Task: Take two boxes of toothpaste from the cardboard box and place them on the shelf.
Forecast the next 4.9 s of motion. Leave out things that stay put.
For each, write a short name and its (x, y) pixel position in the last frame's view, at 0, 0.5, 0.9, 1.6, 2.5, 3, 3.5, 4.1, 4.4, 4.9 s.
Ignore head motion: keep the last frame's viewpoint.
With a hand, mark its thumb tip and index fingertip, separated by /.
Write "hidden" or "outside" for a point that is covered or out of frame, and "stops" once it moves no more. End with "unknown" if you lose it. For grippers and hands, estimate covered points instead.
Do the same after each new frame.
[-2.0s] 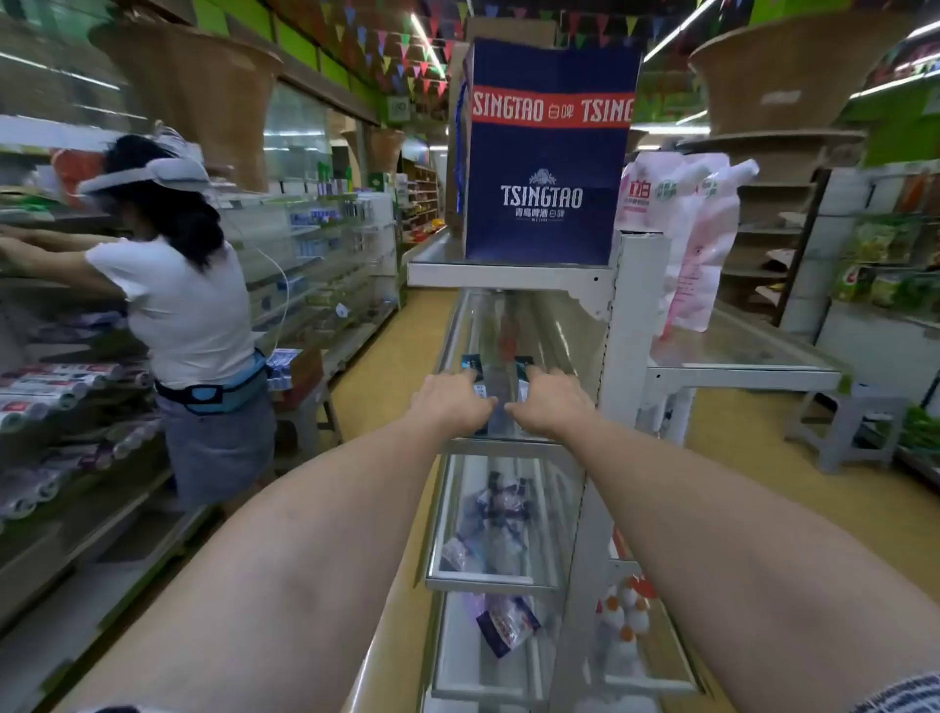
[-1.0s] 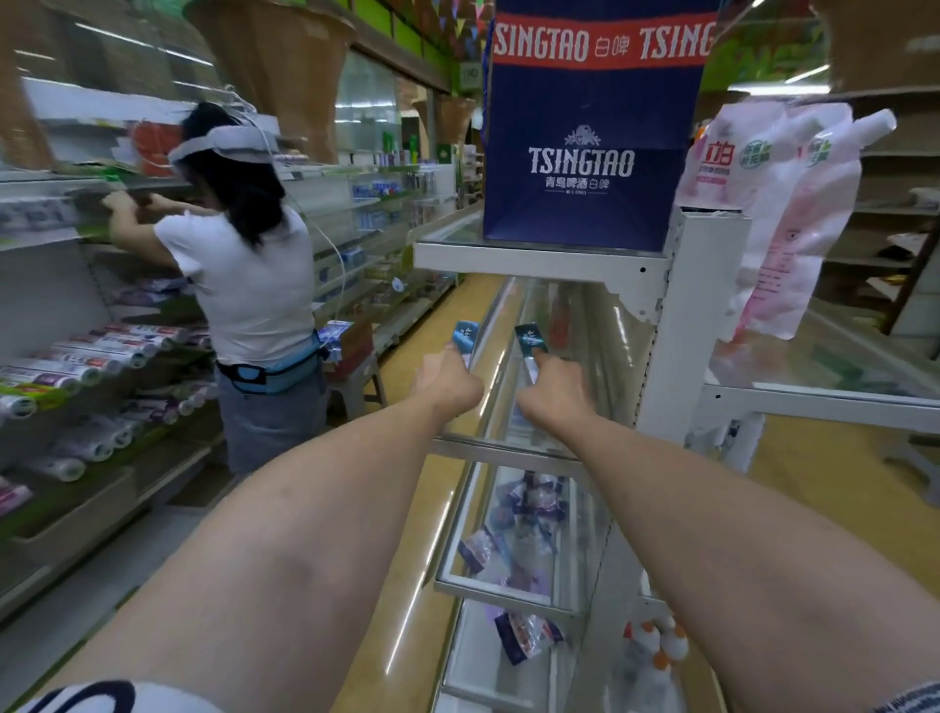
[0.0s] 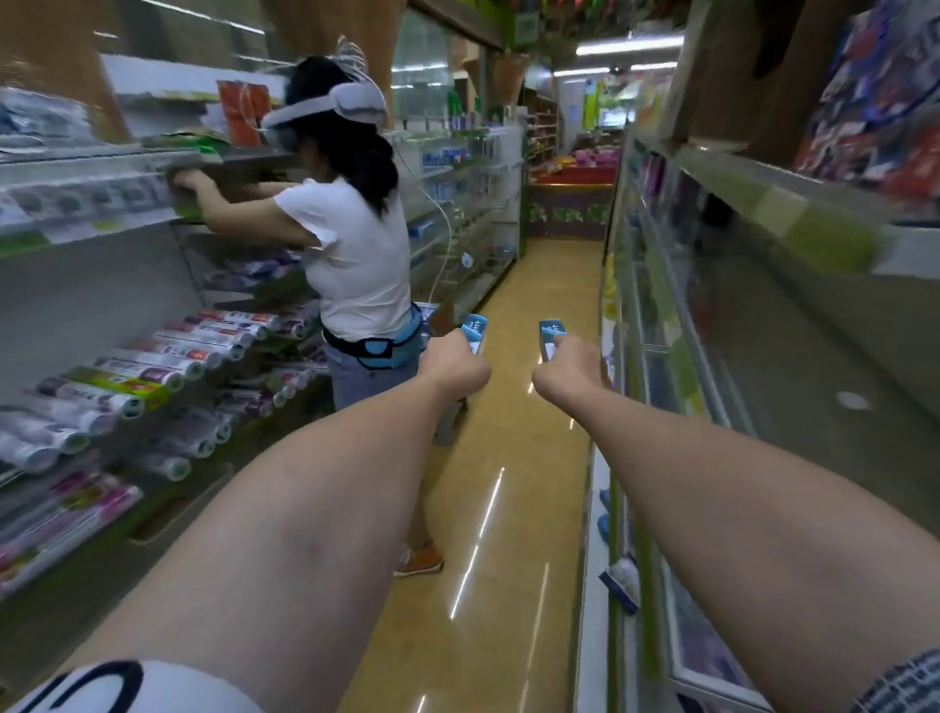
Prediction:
teal and white toothpaste box: (473, 335) (474, 308) (505, 254) (532, 209) (525, 182) (492, 181) (457, 180) (429, 187) (424, 189) (410, 201)
teal and white toothpaste box: (552, 340) (538, 313) (552, 256) (564, 213) (549, 183) (513, 179) (476, 177) (441, 184) (431, 188) (417, 200)
left hand: (469, 363)/(468, 354) (467, 326)/(467, 317) (499, 270)/(500, 267) (530, 220)/(530, 220) (526, 190)/(525, 189) (495, 189)/(493, 188) (461, 186)/(458, 186) (435, 192)/(429, 192) (430, 194)/(423, 195) (418, 205)/(410, 206)
right hand: (552, 368)/(551, 358) (531, 335)/(538, 324) (548, 275)/(548, 270) (562, 226)/(561, 224) (550, 191)/(548, 188) (514, 185)/(512, 180) (479, 181)/(477, 179) (446, 188)/(441, 186) (437, 192)/(431, 191) (423, 203)/(414, 200)

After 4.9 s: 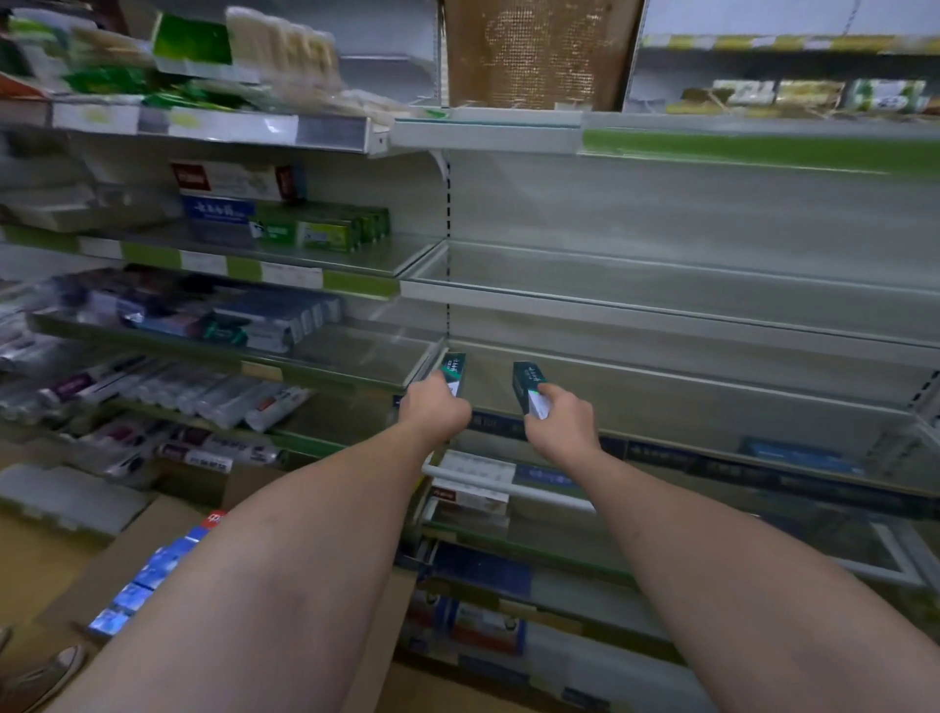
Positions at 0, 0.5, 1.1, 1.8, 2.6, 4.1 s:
teal and white toothpaste box: (452, 375) (431, 364) (441, 345) (436, 337) (449, 347) (508, 365)
teal and white toothpaste box: (532, 391) (510, 383) (500, 361) (506, 338) (506, 339) (514, 334)
left hand: (451, 405)/(445, 386) (418, 387)/(420, 374) (444, 368)/(441, 362) (448, 361)/(441, 342) (464, 368)/(457, 352) (533, 368)/(522, 357)
right hand: (533, 416)/(539, 384) (499, 393)/(512, 379) (508, 374)/(511, 359) (538, 350)/(539, 341) (536, 345)/(542, 335) (574, 381)/(583, 365)

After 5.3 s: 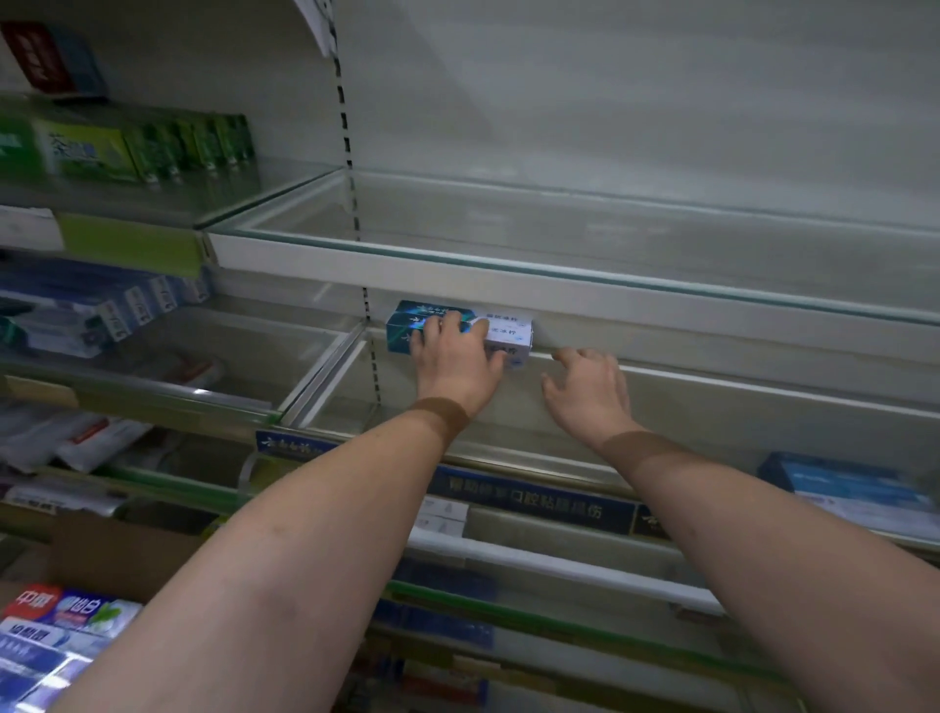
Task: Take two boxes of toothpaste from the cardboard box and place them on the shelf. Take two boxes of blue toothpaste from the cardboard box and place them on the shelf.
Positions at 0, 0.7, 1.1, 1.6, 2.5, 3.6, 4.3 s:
dark blue toothpaste box: hidden hidden hidden (16, 675) (16, 675) (36, 653) outside
dark blue toothpaste box: hidden hidden hidden outside outside (60, 583) (24, 561)
left hand: (501, 347)/(481, 324) (99, 493)/(66, 463) outside outside outside (84, 636)/(30, 630) outside
right hand: (548, 371)/(558, 357) (157, 492)/(179, 438) outside (52, 707)/(67, 660) (26, 676)/(39, 657) (99, 614)/(96, 608) (57, 578)/(75, 574)

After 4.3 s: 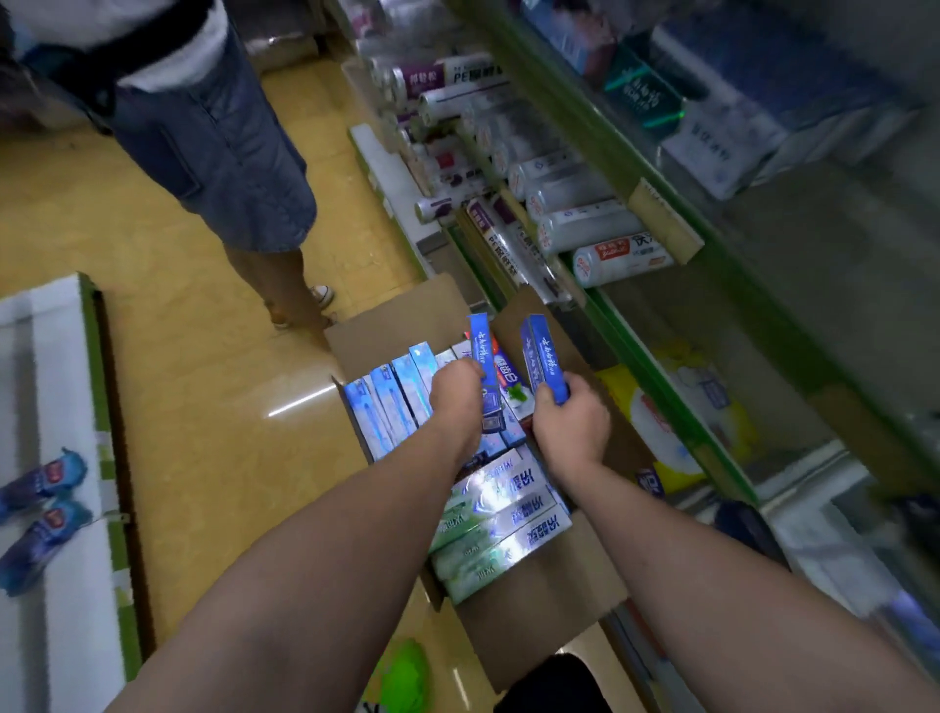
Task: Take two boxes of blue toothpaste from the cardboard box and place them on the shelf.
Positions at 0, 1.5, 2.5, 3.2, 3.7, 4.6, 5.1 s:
dark blue toothpaste box: (485, 370) outside outside outside outside outside outside
dark blue toothpaste box: (543, 363) hidden outside outside outside outside outside

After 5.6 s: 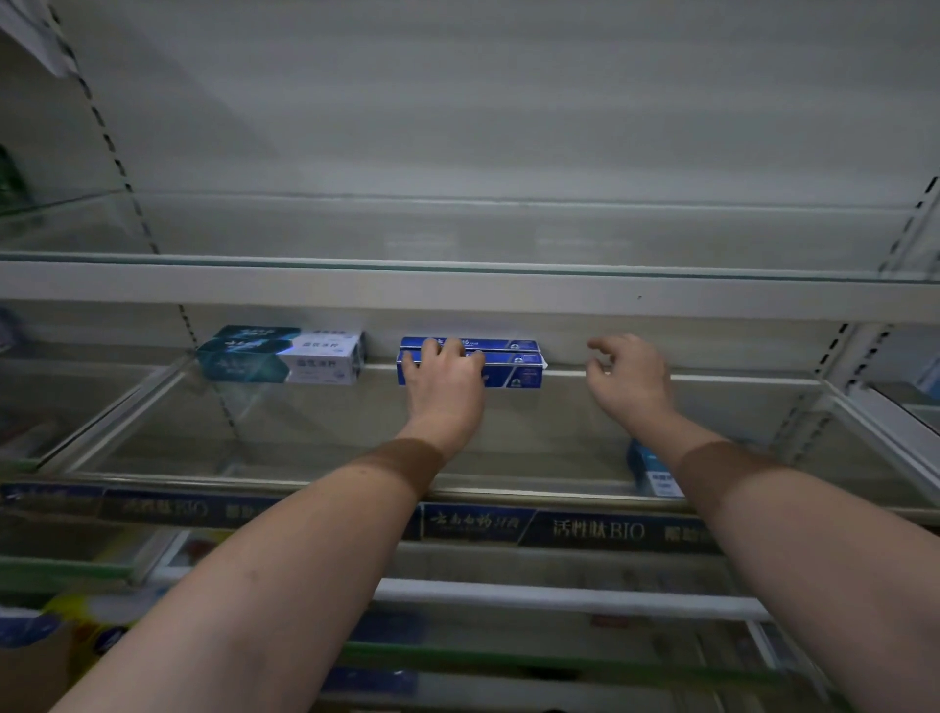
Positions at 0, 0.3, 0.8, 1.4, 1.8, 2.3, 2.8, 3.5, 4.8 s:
left hand: (472, 379)/(473, 363) (473, 372)/(474, 359) (458, 384)/(451, 357) (111, 508)/(111, 472) outside outside outside outside outside
right hand: (593, 361)/(590, 346) (589, 363)/(589, 351) (551, 384)/(549, 372) (221, 482)/(231, 440) outside outside outside outside outside

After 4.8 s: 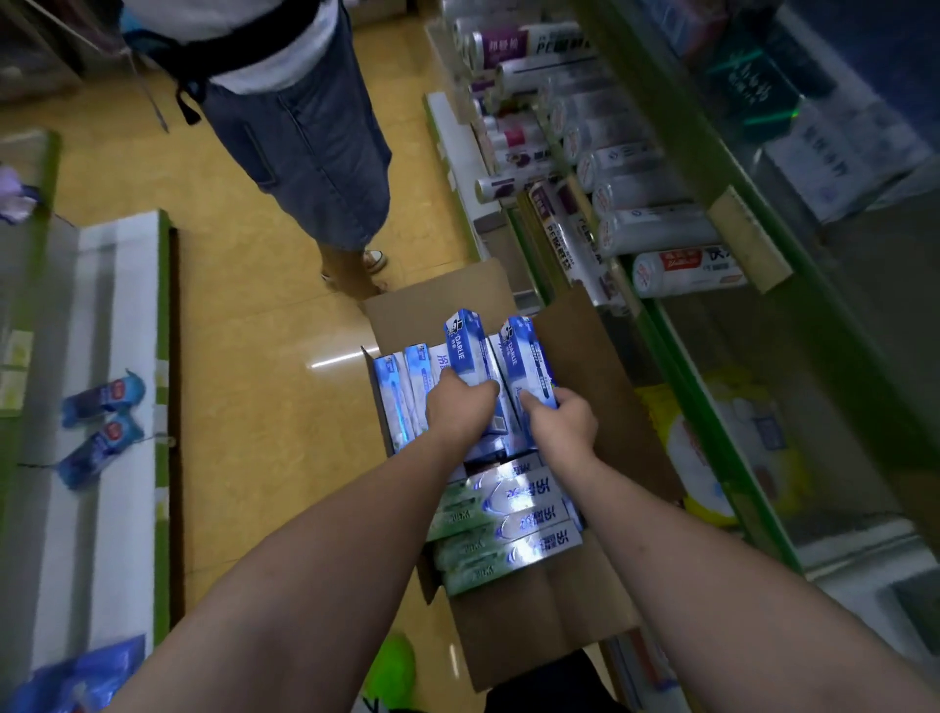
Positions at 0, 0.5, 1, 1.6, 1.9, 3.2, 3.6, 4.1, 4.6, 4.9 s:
blue Darlie toothpaste box: (474, 375) (470, 394) outside hidden hidden hidden hidden hidden hidden hidden
blue Darlie toothpaste box: (527, 370) (546, 403) outside hidden hidden hidden hidden hidden hidden hidden
left hand: (489, 383)/(475, 375) (462, 433)/(473, 435) outside unknown
right hand: (524, 392)/(530, 400) (527, 433)/(533, 452) outside unknown

